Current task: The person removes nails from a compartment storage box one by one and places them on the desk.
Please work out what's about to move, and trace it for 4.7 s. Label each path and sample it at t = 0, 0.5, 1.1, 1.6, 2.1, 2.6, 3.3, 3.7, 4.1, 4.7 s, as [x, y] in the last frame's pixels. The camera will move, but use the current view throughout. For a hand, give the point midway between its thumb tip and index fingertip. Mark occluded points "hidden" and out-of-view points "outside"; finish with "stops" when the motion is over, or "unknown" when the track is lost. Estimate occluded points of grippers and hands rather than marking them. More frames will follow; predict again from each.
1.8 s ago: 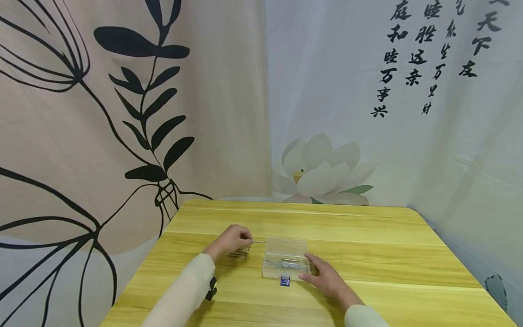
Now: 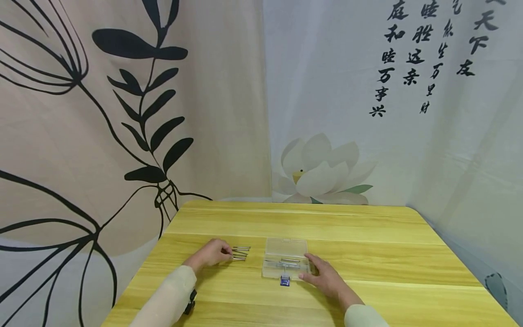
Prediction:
left hand: [228, 258] [230, 254] [239, 249] [258, 246] [275, 250] [281, 254] [282, 260] stops

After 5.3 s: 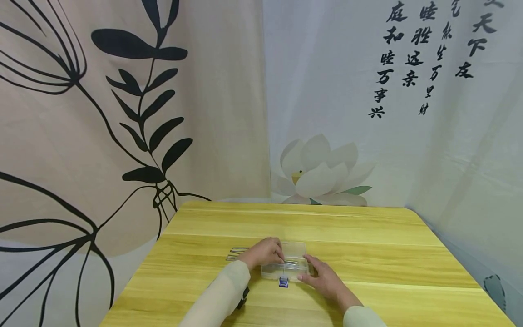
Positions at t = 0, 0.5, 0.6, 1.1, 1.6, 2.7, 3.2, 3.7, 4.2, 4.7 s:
silver metal nail: hidden hidden hidden [285, 263] [284, 263] [277, 249] [261, 243] [245, 245] [239, 252] [235, 259]
left hand: [279, 262] [274, 262] [273, 262] [274, 262] [275, 263] [275, 253] [259, 246] [244, 248] [235, 253] [232, 260]

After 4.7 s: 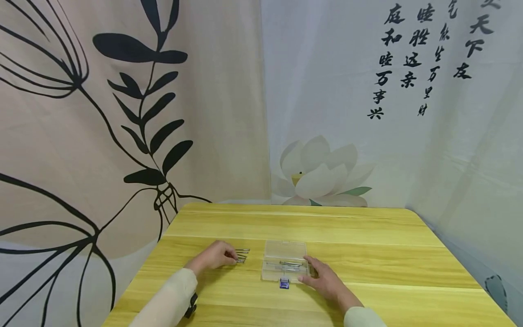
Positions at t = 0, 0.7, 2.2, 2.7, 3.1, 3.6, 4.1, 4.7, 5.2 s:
left hand: [232, 261] [233, 264] [252, 249] [269, 250] [279, 255] [282, 261] [283, 264] [283, 264] [281, 256]

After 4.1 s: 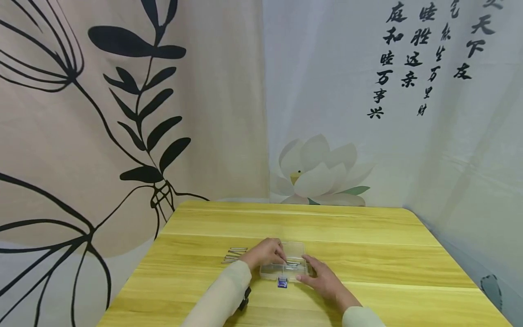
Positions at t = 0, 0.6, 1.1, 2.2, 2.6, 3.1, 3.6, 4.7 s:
silver metal nail: [291, 263] [291, 262] [289, 256] [252, 240] [243, 242] [240, 243] [239, 246] hidden
left hand: [281, 263] [281, 263] [279, 255] [243, 240] [236, 240] [233, 243] [234, 245] [242, 237]

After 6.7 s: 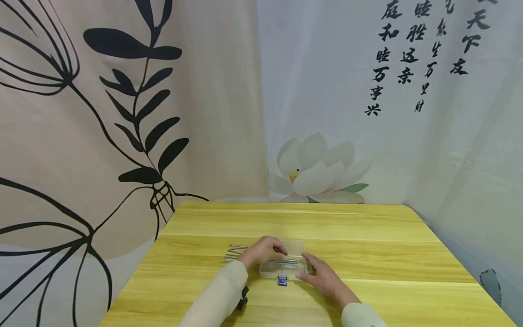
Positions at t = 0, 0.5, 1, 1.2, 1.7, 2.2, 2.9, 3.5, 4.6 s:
silver metal nail: hidden hidden hidden hidden hidden [292, 263] [291, 264] [292, 256] [270, 240]
left hand: [282, 257] [282, 259] [281, 262] [281, 262] [282, 262] [282, 262] [282, 262] [282, 256] [261, 238]

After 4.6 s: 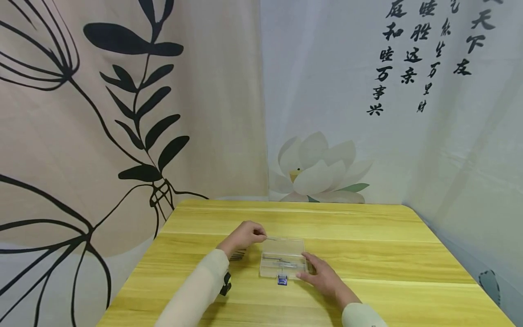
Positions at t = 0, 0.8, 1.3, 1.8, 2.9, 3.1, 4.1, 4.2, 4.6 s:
silver metal nail: [270, 239] [252, 238] [241, 244] stops
left hand: [261, 238] [243, 237] [234, 243] [226, 249] [226, 259] [226, 260] [226, 253] [227, 251] [236, 243]

